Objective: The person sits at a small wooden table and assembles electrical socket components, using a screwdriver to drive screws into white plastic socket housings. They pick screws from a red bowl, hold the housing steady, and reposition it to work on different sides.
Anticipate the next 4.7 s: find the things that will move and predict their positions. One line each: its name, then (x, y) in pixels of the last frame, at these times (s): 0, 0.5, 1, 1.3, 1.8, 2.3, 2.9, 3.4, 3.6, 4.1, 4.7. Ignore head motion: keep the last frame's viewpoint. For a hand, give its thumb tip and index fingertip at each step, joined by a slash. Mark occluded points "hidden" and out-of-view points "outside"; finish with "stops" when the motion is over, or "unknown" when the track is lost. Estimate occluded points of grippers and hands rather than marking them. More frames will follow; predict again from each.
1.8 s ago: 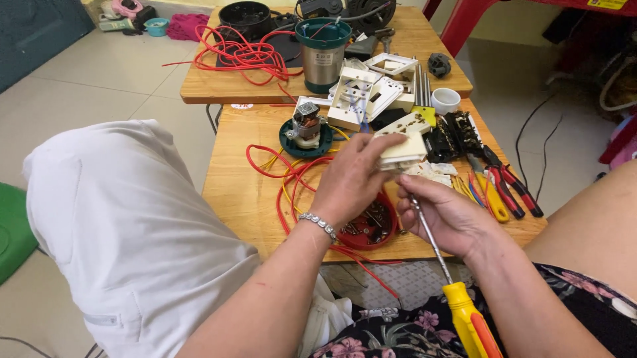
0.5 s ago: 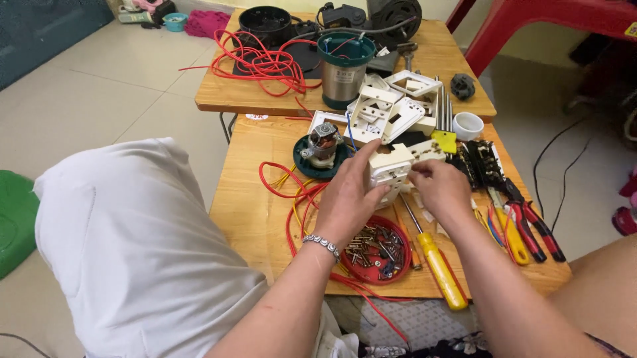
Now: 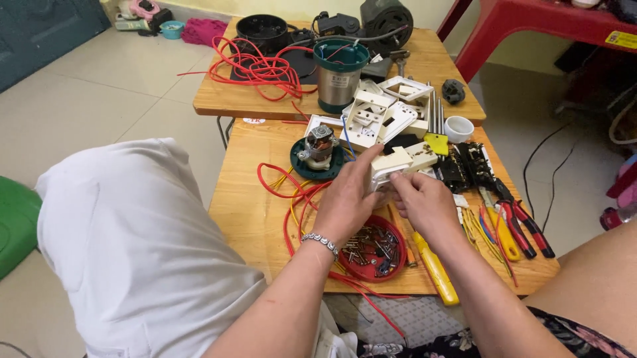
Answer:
white plastic socket housing with blue wires: (390, 167) (398, 167) (406, 176) (402, 173) (399, 175) stops
left hand: (381, 195)/(380, 145) (388, 193)/(392, 145) (392, 198)/(401, 152) (390, 200)/(396, 149) (386, 202)/(388, 145) (384, 200)/(397, 151) stops
right hand: (395, 178)/(393, 191) (398, 183)/(403, 188) (408, 186)/(402, 194) (397, 187)/(402, 193) (401, 190)/(404, 191) (408, 195)/(406, 201) (411, 187)/(396, 193) stops

